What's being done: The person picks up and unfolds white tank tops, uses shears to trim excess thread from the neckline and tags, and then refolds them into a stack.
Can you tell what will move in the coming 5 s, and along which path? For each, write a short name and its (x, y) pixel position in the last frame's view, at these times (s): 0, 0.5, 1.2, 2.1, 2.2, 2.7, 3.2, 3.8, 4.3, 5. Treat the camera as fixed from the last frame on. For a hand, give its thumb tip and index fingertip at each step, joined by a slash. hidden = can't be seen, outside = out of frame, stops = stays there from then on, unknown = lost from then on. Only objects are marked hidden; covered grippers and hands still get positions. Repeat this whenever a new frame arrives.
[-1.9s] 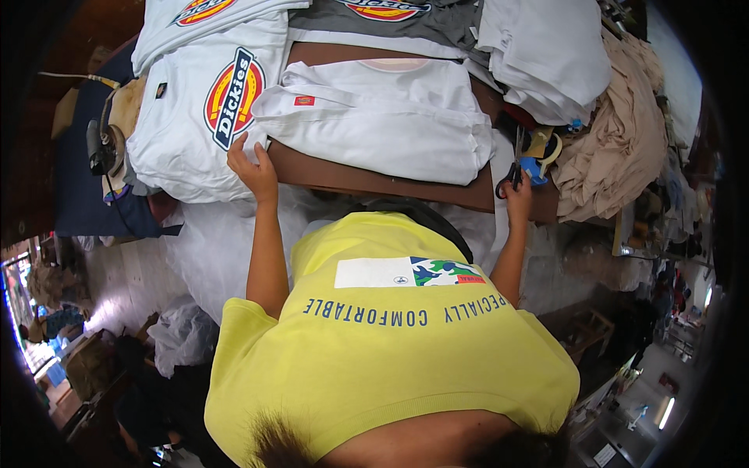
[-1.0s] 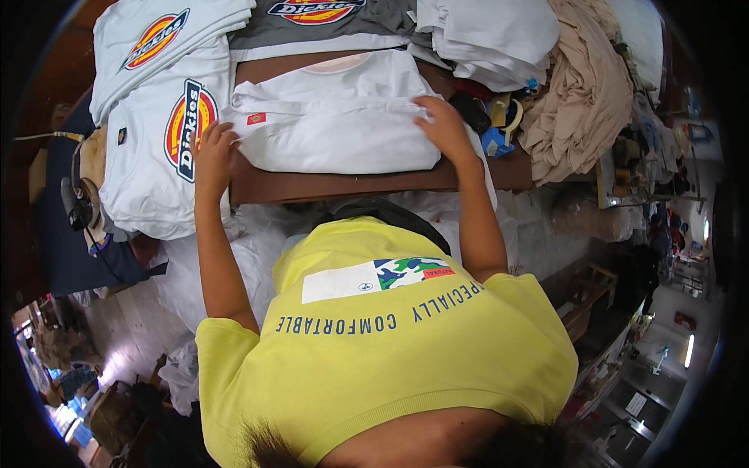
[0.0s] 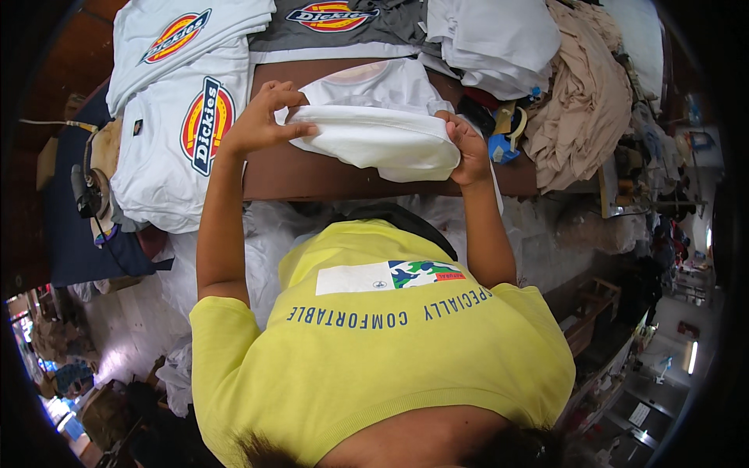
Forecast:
white Dickies tank top: (374, 126) (371, 131) (369, 137) (371, 129) (365, 125) (348, 126) (364, 123) stops
shears with black and red handles: hidden hidden (468, 146) (455, 156) (433, 139) (426, 121) (439, 183) (428, 181) (420, 172) (418, 171)
left hand: (311, 129)/(302, 111) (297, 113)/(298, 120) (315, 96)/(318, 87) (413, 157)/(408, 157) (403, 134)/(396, 136) (391, 149)/(393, 143) (400, 143)/(396, 134) (395, 151)/(391, 132) (386, 148)/(383, 133) (389, 148)/(385, 131)
right hand: (455, 121)/(434, 126) (460, 125)/(439, 128) (459, 162)/(462, 155) (444, 166)/(457, 147) (424, 154)/(435, 127) (423, 143)/(428, 115) (433, 207)/(444, 178) (413, 213)/(433, 176) (409, 207)/(427, 166) (415, 204)/(424, 168)

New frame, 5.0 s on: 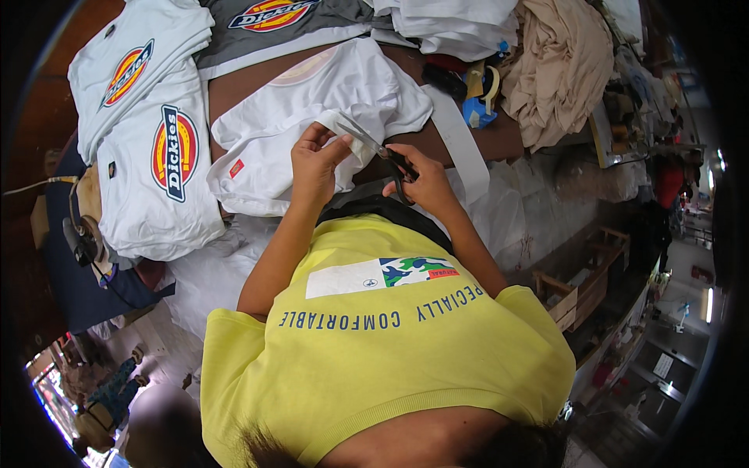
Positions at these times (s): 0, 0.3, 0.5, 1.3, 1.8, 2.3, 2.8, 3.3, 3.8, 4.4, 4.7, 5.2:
white Dickies tank top: (310, 117) (308, 117) (309, 116) (306, 117) (306, 117) (306, 116) (320, 117) (361, 133) (330, 127) (328, 113) (319, 44) (322, 150)
shears with black and red handles: (385, 154) (388, 155) (384, 151) (380, 145) (379, 144) (419, 121) (450, 124) (452, 132) stops
left hand: (347, 138)/(340, 120) (349, 138)/(341, 120) (350, 140)/(343, 121) (352, 140)/(345, 122) (352, 141)/(346, 125) (356, 142)/(339, 111) (376, 162)/(355, 126) (306, 143)/(310, 112) (233, 127)/(239, 105) (277, 150)/(274, 125) (302, 124)/(295, 105) (268, 150)/(261, 135)
right hand: (388, 189)/(391, 150) (389, 187)/(396, 149) (380, 189)/(394, 142) (377, 181)/(390, 137) (379, 174)/(387, 139) (398, 151)/(422, 120) (451, 135)/(457, 119) (478, 171)/(474, 160) (425, 78)/(430, 61) (338, 44)/(337, 20) (316, 103)/(307, 73) (357, 161)/(352, 124)

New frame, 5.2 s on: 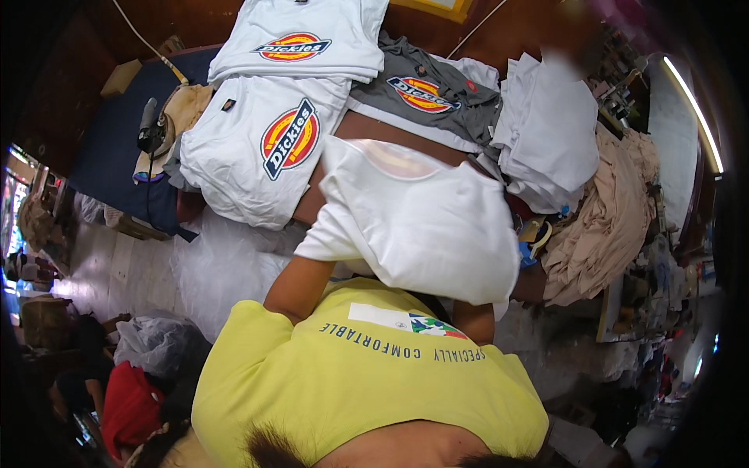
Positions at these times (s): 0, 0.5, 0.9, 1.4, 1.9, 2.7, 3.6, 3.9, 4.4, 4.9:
white Dickies tank top: (415, 220) (403, 201) (372, 249) (393, 218) (426, 191) (389, 170) (488, 158) (432, 151) (438, 185) outside
left hand: (383, 194)/(384, 180) (375, 178)/(376, 163) (325, 106)/(322, 71) (366, 183)/(384, 177) (330, 44)/(340, 21) (309, 222)/(309, 225) (392, 159)/(418, 163) (231, 65)/(250, 42) (294, 11)/(311, 9) (194, 50)/(202, 32)
right hand: (429, 244)/(443, 215) (461, 236)/(495, 217) (558, 255)/(598, 301) (475, 240)/(478, 235) (570, 135)/(575, 128) (407, 213)/(407, 206) (625, 123)/(647, 65) (625, 176)/(621, 152) (612, 98)/(606, 84) (641, 165)/(642, 155)

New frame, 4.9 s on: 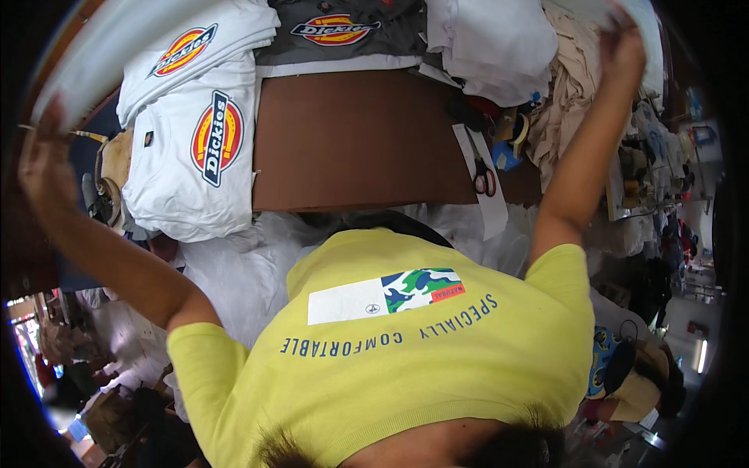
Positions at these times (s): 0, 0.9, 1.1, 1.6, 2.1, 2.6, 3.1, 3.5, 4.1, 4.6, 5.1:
white Dickies tank top: (99, 47) (347, 132) (342, 135) (330, 131) (335, 122) (345, 152) (342, 143) (356, 189) (383, 199) (361, 209) (374, 204)
left hand: (78, 128)/(78, 107) (218, 217)/(217, 212) (231, 208)/(227, 201) (208, 198)/(205, 183) (225, 154)/(217, 141) (243, 209)/(239, 205) (245, 169)/(239, 166) (279, 179)/(268, 168) (333, 238)/(327, 237) (278, 221)/(286, 218) (255, 253)/(265, 230)
right hand: (610, 35)/(607, 23) (474, 184)/(472, 170) (463, 170)/(464, 156) (463, 161)/(461, 146) (452, 132)/(457, 134) (453, 202)/(456, 204) (439, 149)/(446, 149) (422, 170)/(431, 160) (413, 164)/(424, 166) (415, 184)/(421, 179) (484, 193)/(484, 171)

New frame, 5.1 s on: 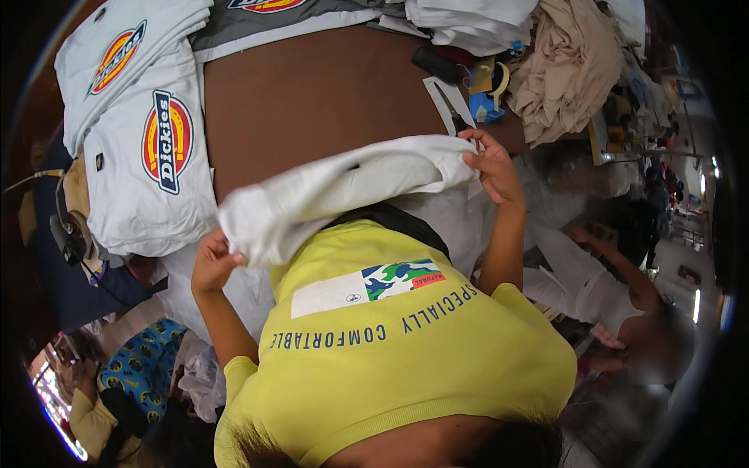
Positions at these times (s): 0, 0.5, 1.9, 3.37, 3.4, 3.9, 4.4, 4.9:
white Dickies tank top: (345, 185) (320, 132) stops
left hand: (228, 261)/(233, 231) (193, 104)/(201, 90) (223, 77)/(238, 82) (324, 152)/(317, 128) (325, 152)/(317, 128) (318, 151)/(311, 128) (240, 228)/(235, 219) (255, 211)/(248, 197)
right hand: (469, 158)/(465, 131) (432, 52)/(432, 37) (503, 103)/(498, 107) (368, 116)/(369, 115) (360, 115)/(361, 114) (351, 108)/(360, 81) (427, 180)/(432, 168) (422, 176)/(424, 168)

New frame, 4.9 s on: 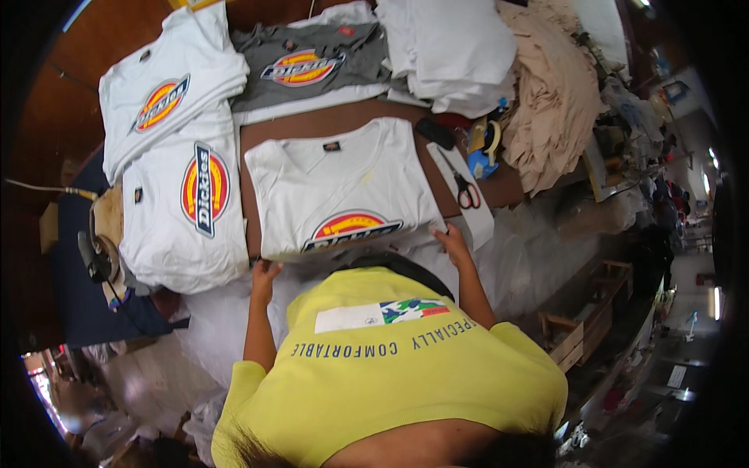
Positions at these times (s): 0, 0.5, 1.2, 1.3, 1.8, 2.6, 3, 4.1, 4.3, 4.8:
white Dickies tank top: (342, 197) (358, 207) (372, 224) (372, 204) (357, 211) (406, 178) (552, 180) (444, 26) (433, 33) (433, 33)
left hand: (281, 266)/(274, 253) (263, 265)/(266, 251) (186, 234)/(191, 215) (170, 221)/(169, 194) (125, 163)/(112, 117) (224, 28)/(230, 32) (584, 165)/(626, 116) (306, 272)/(301, 262) (279, 319)/(271, 314) (212, 342)/(203, 346)
right hand: (432, 233)/(434, 227) (473, 201)/(475, 188) (571, 123)/(575, 102) (586, 125)/(590, 96) (566, 175)/(571, 134) (594, 141)/(589, 135) (593, 163)/(594, 124) (440, 8)/outside (446, 23)/(452, 9) (398, 142)/(392, 129)

